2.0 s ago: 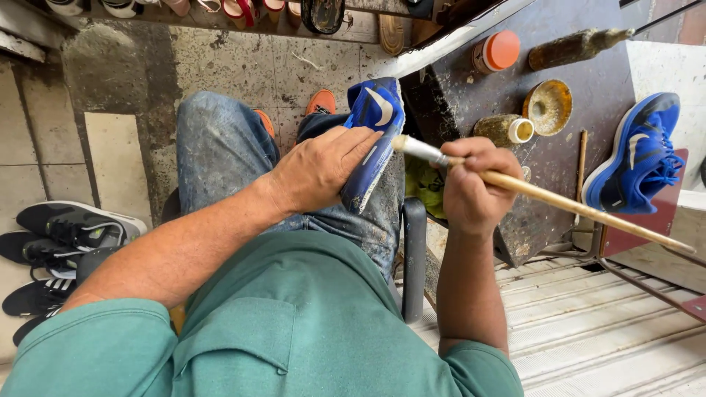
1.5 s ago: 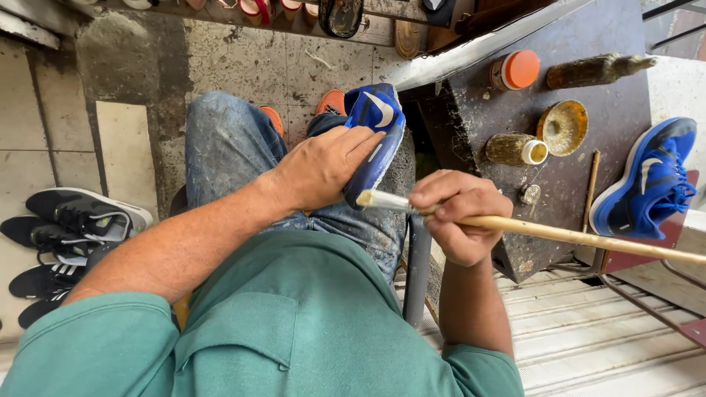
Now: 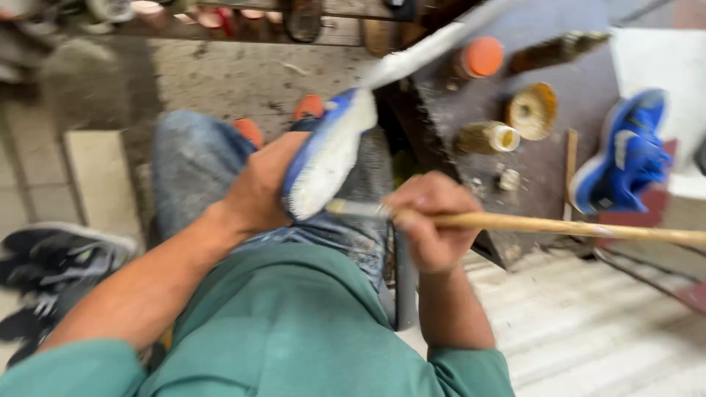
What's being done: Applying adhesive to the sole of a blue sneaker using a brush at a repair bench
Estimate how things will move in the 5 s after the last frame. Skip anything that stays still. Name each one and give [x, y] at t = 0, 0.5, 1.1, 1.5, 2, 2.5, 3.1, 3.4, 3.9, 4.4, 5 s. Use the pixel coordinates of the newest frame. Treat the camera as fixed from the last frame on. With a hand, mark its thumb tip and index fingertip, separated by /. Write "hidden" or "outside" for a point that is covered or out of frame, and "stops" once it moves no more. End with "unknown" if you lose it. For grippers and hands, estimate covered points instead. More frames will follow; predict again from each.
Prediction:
blue sneaker without outsole: [329, 152] [302, 152] [309, 154] [329, 139] [328, 132] [317, 135] [324, 146] [327, 143] [327, 141] [325, 128] [326, 125]
long wooden-handled brush: [518, 224] [644, 172] [651, 196] [545, 225] [519, 198] [510, 231] [516, 253] [519, 249] [518, 234] [520, 197] [526, 187]
left hand: [319, 183]/[319, 141] [281, 180]/[283, 158] [291, 185]/[301, 152] [307, 171]/[329, 129] [307, 163]/[321, 128] [311, 151]/[315, 145] [315, 163]/[317, 154] [315, 160]/[316, 153] [311, 161]/[315, 150] [309, 153]/[314, 136] [313, 153]/[329, 119]
right hand: [411, 204]/[428, 213] [534, 143]/[536, 141] [589, 159]/[596, 164] [494, 207]/[503, 197] [431, 184]/[445, 177] [410, 198]/[428, 195] [407, 207]/[426, 214] [409, 201]/[429, 206] [415, 204]/[432, 204] [438, 180]/[448, 174] [438, 177]/[450, 170]

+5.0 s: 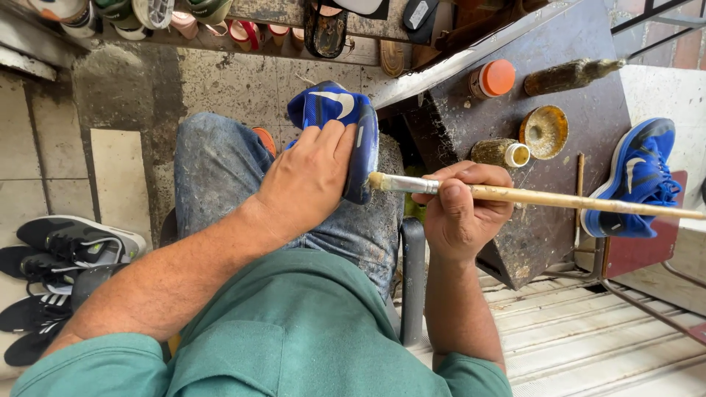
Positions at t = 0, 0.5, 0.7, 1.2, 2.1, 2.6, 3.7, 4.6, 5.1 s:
blue sneaker without outsole: [347, 130] [360, 145] [357, 149] [349, 149] [333, 161] [336, 177] [332, 190] [346, 210] [364, 208]
long wooden-handled brush: [541, 197] [527, 149] [516, 176] [523, 190] [503, 234] [544, 229] [530, 260] [648, 172] [622, 222]
left hand: [333, 156]/[351, 125] [333, 173]/[362, 150] [328, 178]/[357, 155] [322, 172]/[348, 150] [315, 169]/[334, 156] [333, 197]/[338, 178] [325, 202]/[347, 173] [384, 172]/[407, 152] [387, 181]/[412, 160]
right hand: [455, 184]/[466, 179] [453, 131]/[461, 132] [447, 147]/[453, 147] [437, 180]/[451, 181] [412, 219]/[428, 222] [417, 207]/[437, 209] [396, 232]/[411, 233] [545, 152]/[556, 145] [612, 193]/[597, 196]

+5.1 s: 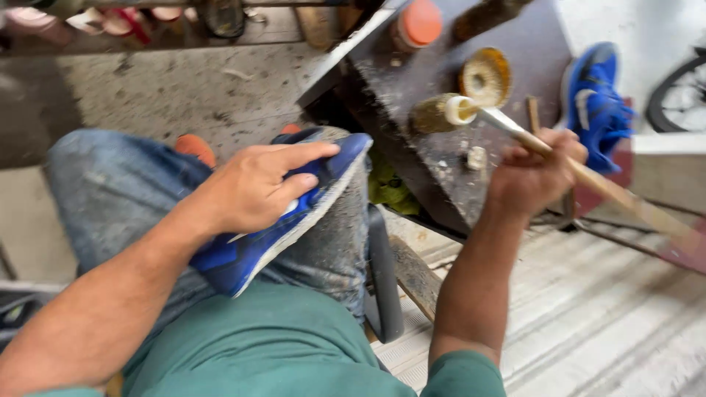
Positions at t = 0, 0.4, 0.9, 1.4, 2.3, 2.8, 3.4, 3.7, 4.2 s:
blue sneaker without outsole: [289, 218] [292, 222] [293, 220] [293, 218] [288, 222] [290, 220] [289, 223] [287, 231] [288, 236]
long wooden-handled brush: [582, 174] [481, 232] [476, 218] [492, 207] [478, 271] [505, 207] [466, 282] [425, 298] [468, 253]
left hand: [311, 180]/[337, 149] [314, 191]/[337, 157] [309, 194]/[331, 159] [308, 194]/[330, 161] [311, 190]/[334, 158] [306, 193]/[328, 161] [312, 188]/[334, 157] [314, 186]/[336, 157] [318, 191]/[340, 160]
right hand: [566, 144]/[552, 150] [417, 218]/[430, 208] [414, 199]/[426, 191] [424, 180]/[435, 176] [387, 226]/[395, 227] [424, 176]/[436, 173] [367, 244]/[374, 244] [354, 249]/[366, 254] [378, 240]/[404, 231]

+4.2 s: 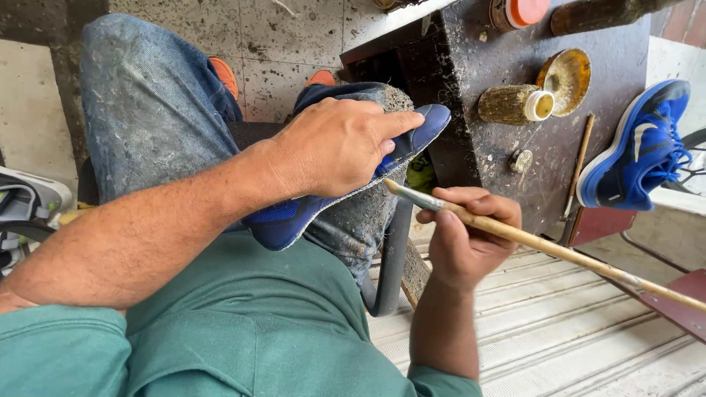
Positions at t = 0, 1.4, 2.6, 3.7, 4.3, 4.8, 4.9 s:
blue sneaker without outsole: [344, 185] [353, 160] [349, 156] [374, 138] [361, 145] [379, 134] [380, 130]
long wooden-handled brush: [546, 246] [547, 217] [560, 211] [647, 233] outside [659, 179] [637, 210]
left hand: [391, 146]/[421, 119] [373, 122]/[401, 96] [366, 115]/[386, 89] [378, 87]/[377, 80] [346, 129]/[344, 107] [379, 119]/[376, 93] [384, 115]/[383, 87]
right hand: [446, 211]/[477, 208] [453, 165]/[473, 172] [459, 153]/[474, 157] [561, 191]/[567, 181] [574, 101]/[586, 98] [648, 153]/[631, 155] [648, 172]/[630, 175]

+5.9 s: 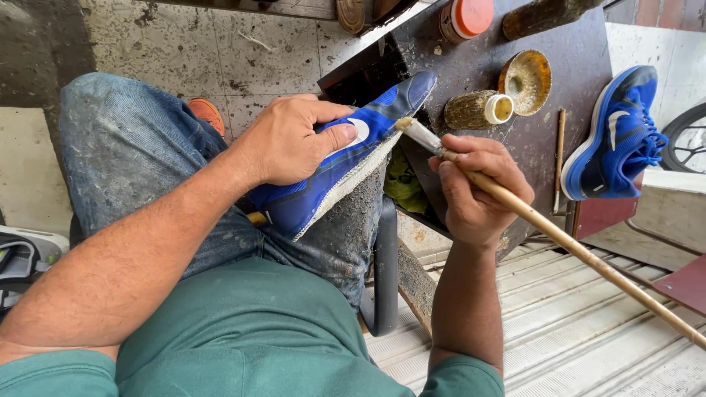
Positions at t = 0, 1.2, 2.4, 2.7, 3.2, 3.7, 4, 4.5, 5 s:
blue sneaker without outsole: [344, 157] [342, 154] [318, 175] [317, 174] [323, 172] [334, 162] [333, 164] [331, 164] [323, 159]
long wooden-handled brush: [552, 229] [473, 282] [576, 194] [562, 198] [489, 287] [452, 282] [453, 299] [429, 304] [510, 238]
left hand: [353, 125]/[361, 109] [349, 124]/[358, 112] [316, 149]/[329, 133] [317, 150]/[330, 133] [324, 149]/[337, 133] [338, 146]/[346, 134] [332, 144]/[340, 129] [326, 142]/[335, 130] [309, 139]/[316, 132]
right hand: [443, 161]/[460, 165] [385, 203]/[393, 209] [473, 142]/[486, 148] [452, 154]/[467, 159] [377, 207]/[386, 219] [345, 254]/[352, 257] [345, 246]/[354, 250] [340, 237]/[348, 249] [402, 169]/[412, 187]

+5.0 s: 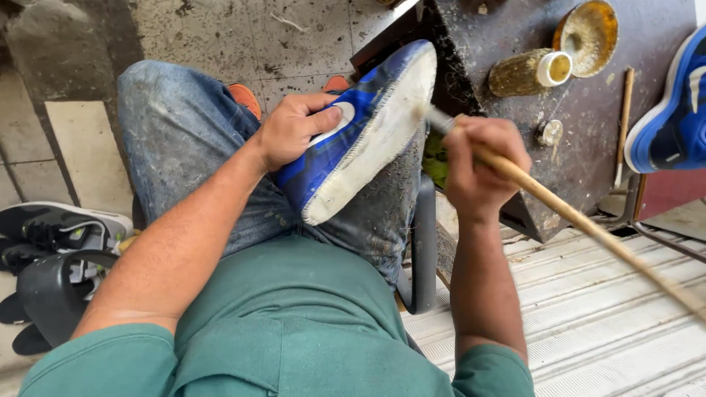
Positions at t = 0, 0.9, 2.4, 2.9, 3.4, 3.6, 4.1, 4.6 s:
blue sneaker without outsole: [359, 135] [353, 140] [283, 41] [275, 17] [268, 24] [262, 29] [269, 20] [274, 25]
long wooden-handled brush: [563, 210] [554, 211] outside [537, 41] [542, 52] [538, 84] [540, 22] [544, 86]
left hand: [344, 113]/[351, 106] [306, 151]/[318, 114] [270, 122]/[269, 40] [254, 139]/[255, 19] [257, 139]/[258, 28] [258, 124]/[253, 17] [241, 144]/[248, 3] [228, 162]/[248, 13]
right hand: [442, 139]/[453, 158] [410, 148]/[420, 153] outside/[694, 97] [393, 90]/[415, 71] [391, 85]/[417, 76] [380, 110]/[411, 99] [381, 88]/[411, 73] [392, 118]/[425, 107]

